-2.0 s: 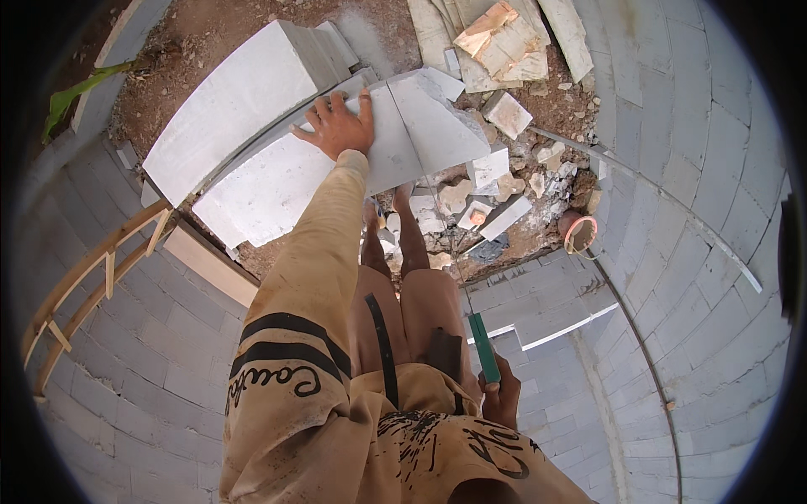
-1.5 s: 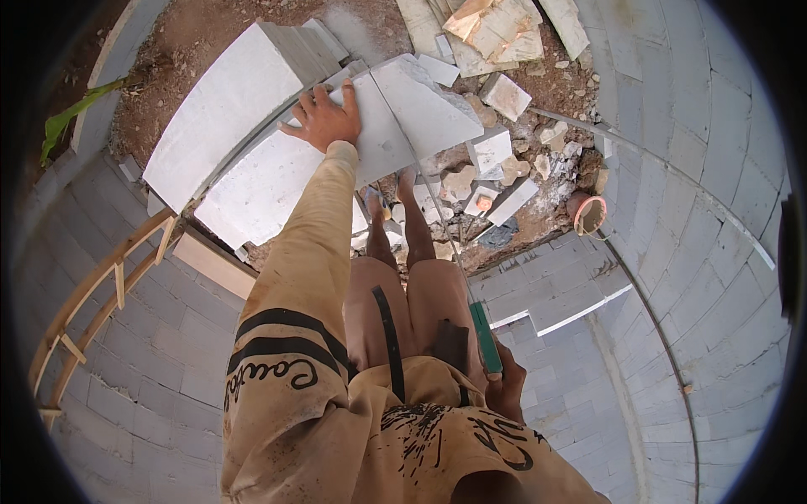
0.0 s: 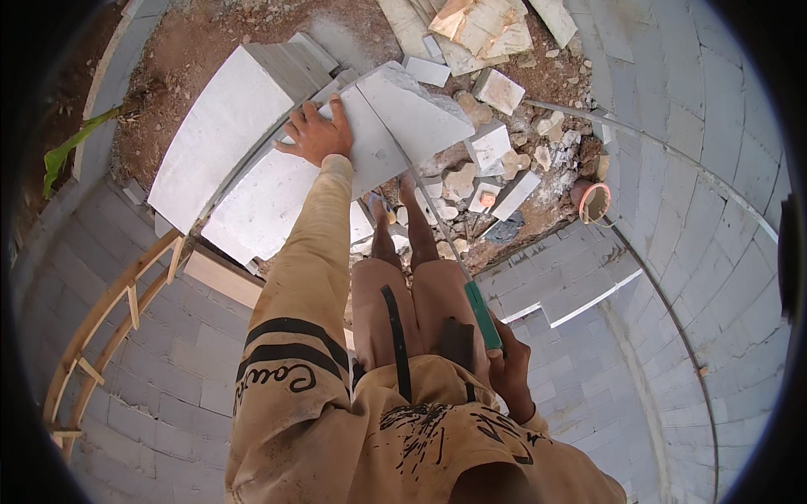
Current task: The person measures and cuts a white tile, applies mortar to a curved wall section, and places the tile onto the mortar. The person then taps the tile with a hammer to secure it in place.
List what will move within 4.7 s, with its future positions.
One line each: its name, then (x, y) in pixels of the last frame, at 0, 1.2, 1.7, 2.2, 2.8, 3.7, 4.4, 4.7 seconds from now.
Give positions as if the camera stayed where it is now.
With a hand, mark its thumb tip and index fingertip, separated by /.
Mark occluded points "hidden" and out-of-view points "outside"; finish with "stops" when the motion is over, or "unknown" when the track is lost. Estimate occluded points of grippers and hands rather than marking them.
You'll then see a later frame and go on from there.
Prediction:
hand saw with green handle: (454, 252) (404, 158) (402, 156) (405, 166) (416, 181) (416, 176) (438, 204) (404, 138)
right hand: (478, 333)/(485, 296) (438, 244)/(445, 225) (436, 235)/(441, 214) (450, 239)/(452, 224) (457, 259)/(460, 239) (449, 234)/(452, 218) (473, 267)/(469, 241) (444, 191)/(437, 177)

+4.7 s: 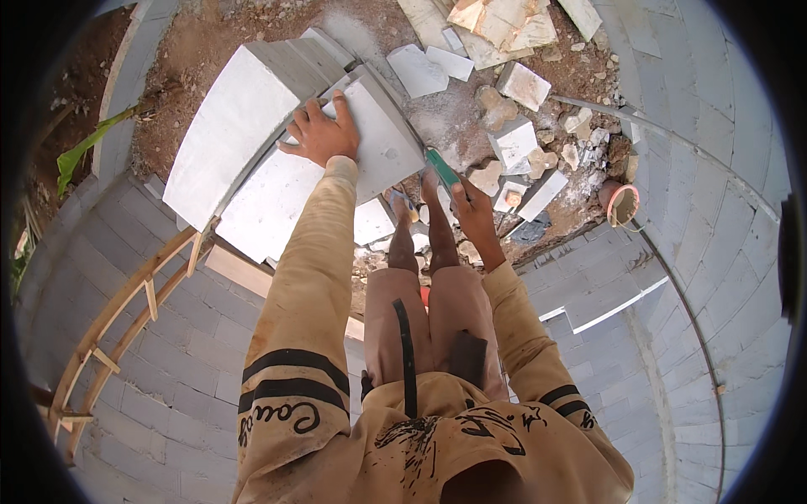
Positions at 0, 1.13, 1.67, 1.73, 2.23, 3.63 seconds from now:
hand saw with green handle: (415, 136) (413, 139) (216, 92) (192, 113) (199, 141) (209, 128)
left hand: (340, 96)/(318, 103) (337, 93)/(315, 101) (355, 96)/(327, 99) (355, 95)/(323, 97) (368, 96)/(336, 94) (211, 234)/(212, 241)
right hand: (461, 194)/(455, 177) (467, 183)/(455, 178) (335, 124)/(301, 87) (298, 126)/(260, 102) (285, 87)/(262, 76) (361, 160)/(394, 116)

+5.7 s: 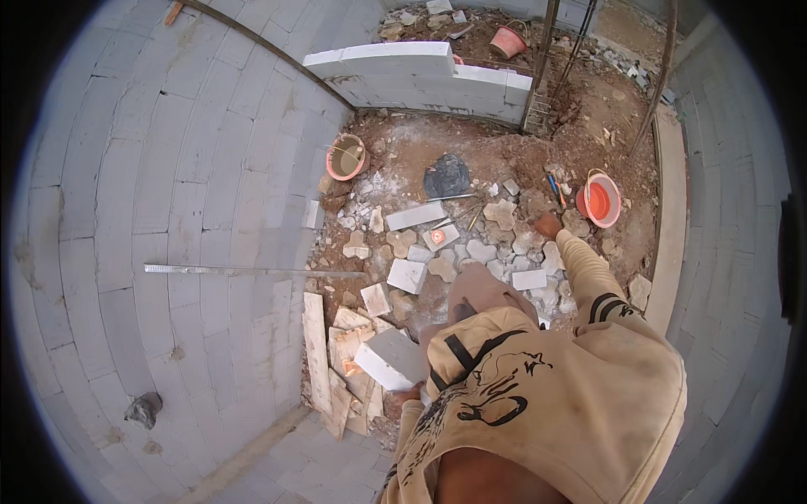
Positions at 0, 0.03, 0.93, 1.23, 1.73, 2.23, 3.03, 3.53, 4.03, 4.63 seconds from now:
white aerated concrete block: (393, 359) (391, 352) (381, 230) (394, 184) (398, 163) (390, 157) (383, 163) stops
pink mortar bucket: (345, 157) (345, 157) (345, 157) (345, 157) (345, 157) (345, 157) (343, 129) (402, 101) (457, 103) (455, 101)
trowel with wooden handle: hidden hidden (357, 153) (357, 153) (357, 153) (357, 153) (346, 115) (418, 122) (481, 108) (489, 84)
left hand: (430, 381)/(394, 376) (427, 377)/(391, 371) (393, 258)/(363, 251) (393, 204)/(371, 188) (398, 167)/(381, 152) (376, 158)/(361, 163) (330, 122)/(335, 124) (384, 91)/(389, 96) (441, 89)/(447, 94) (446, 89)/(450, 93)
right hand: (525, 229)/(531, 224) (523, 223)/(529, 219) (554, 221)/(554, 223) (528, 176)/(529, 180) (508, 130)/(515, 137) (483, 128)/(490, 136) (407, 113)/(408, 110) (419, 123)/(421, 125) (496, 114)/(500, 109) (504, 92)/(506, 85)

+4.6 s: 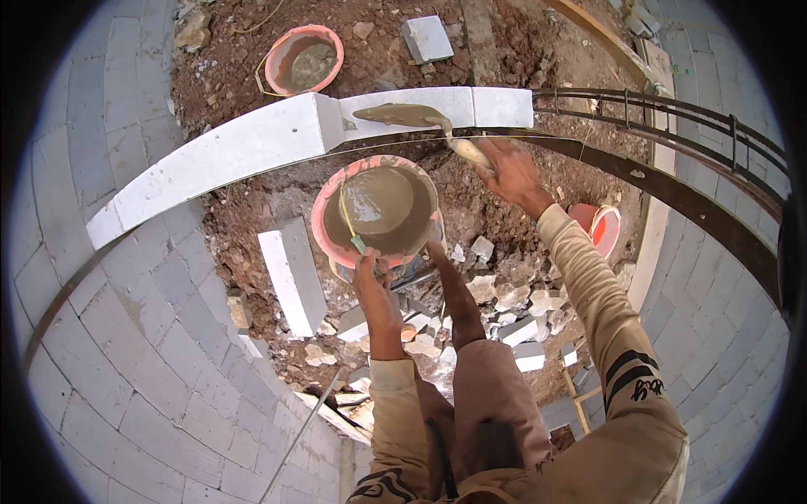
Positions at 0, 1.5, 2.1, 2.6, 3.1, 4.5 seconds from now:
pink mortar bucket: (376, 213) (414, 207) (395, 218) (369, 249) (370, 239) (397, 218)
trowel with wooden handle: (429, 125) (477, 185) (478, 144) (402, 150) (495, 204) (499, 154)
left hand: (365, 253)/(374, 252) (416, 240)/(427, 248) (373, 264)/(387, 263) (346, 283)/(361, 283) (353, 281)/(367, 281) (377, 249)/(394, 251)
right hand: (479, 167)/(475, 138) (520, 229)/(516, 205) (495, 192)/(496, 184) (417, 198)/(431, 185) (498, 250)/(502, 243) (517, 184)/(492, 184)

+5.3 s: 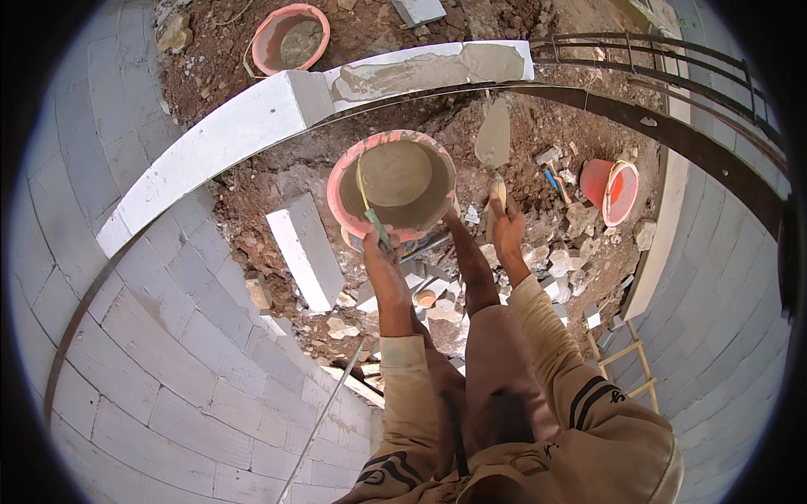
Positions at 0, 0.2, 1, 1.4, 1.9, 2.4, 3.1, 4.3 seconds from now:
pink mortar bucket: (392, 185) (385, 187) (371, 202) (355, 220) (359, 233) (368, 230) (366, 209) (337, 285)
trowel with wooden handle: (494, 151) (468, 189) (426, 188) (345, 156) (329, 135) (395, 220) (402, 147) (356, 275)
left hand: (369, 228)/(385, 226) (373, 229)/(388, 228) (339, 255)/(363, 250) (320, 271)/(344, 259) (324, 286)/(345, 271) (353, 285)/(372, 275) (326, 268)/(352, 250) (334, 342)/(349, 333)
right hand: (493, 193)/(493, 195) (480, 245)/(491, 229) (458, 241)/(456, 220) (330, 228)/(351, 198) (296, 203)/(317, 176) (405, 248)/(411, 230) (408, 209)/(411, 188) (343, 249)/(340, 227)

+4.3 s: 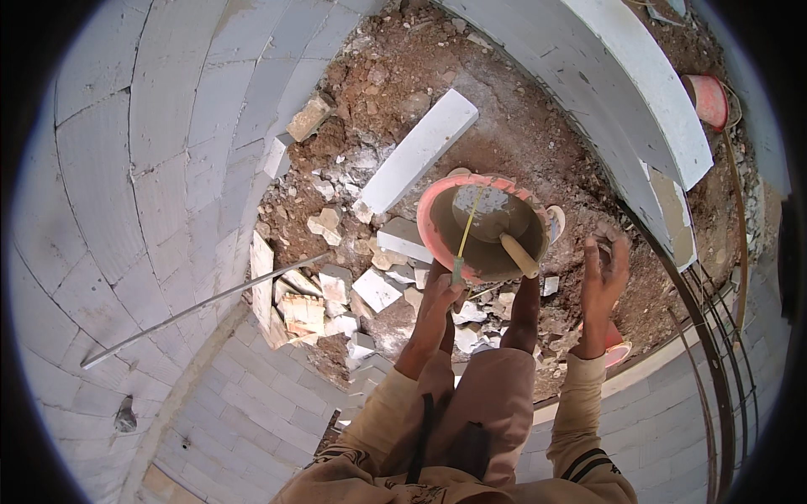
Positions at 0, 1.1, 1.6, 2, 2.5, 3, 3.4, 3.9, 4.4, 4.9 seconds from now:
white aerated concrete block: (419, 150) (423, 157) (428, 164) (463, 191) (525, 224) (722, 338) (768, 329) (765, 301) (757, 276) (755, 249)
pink mortar bucket: (482, 228) (341, 115) (353, 121) (353, 121) (353, 121) (353, 121) (353, 121) (353, 121) (353, 121) hidden
trowel with wooden handle: (507, 242) (358, 110) (370, 112) (370, 112) (370, 112) (370, 112) (370, 112) hidden hidden hidden
left hand: (454, 281)/(466, 285) (300, 123)/(316, 125) (359, 177)/(324, 159) (379, 218)/(392, 166) (425, 179)/(475, 139) (656, 293)/(761, 269) unknown
right hand: (587, 242)/(599, 227) (439, 146)/(409, 138) (427, 166)/(409, 152) (428, 181)/(432, 163) (510, 235)/(531, 188) (710, 365)/(764, 343) unknown

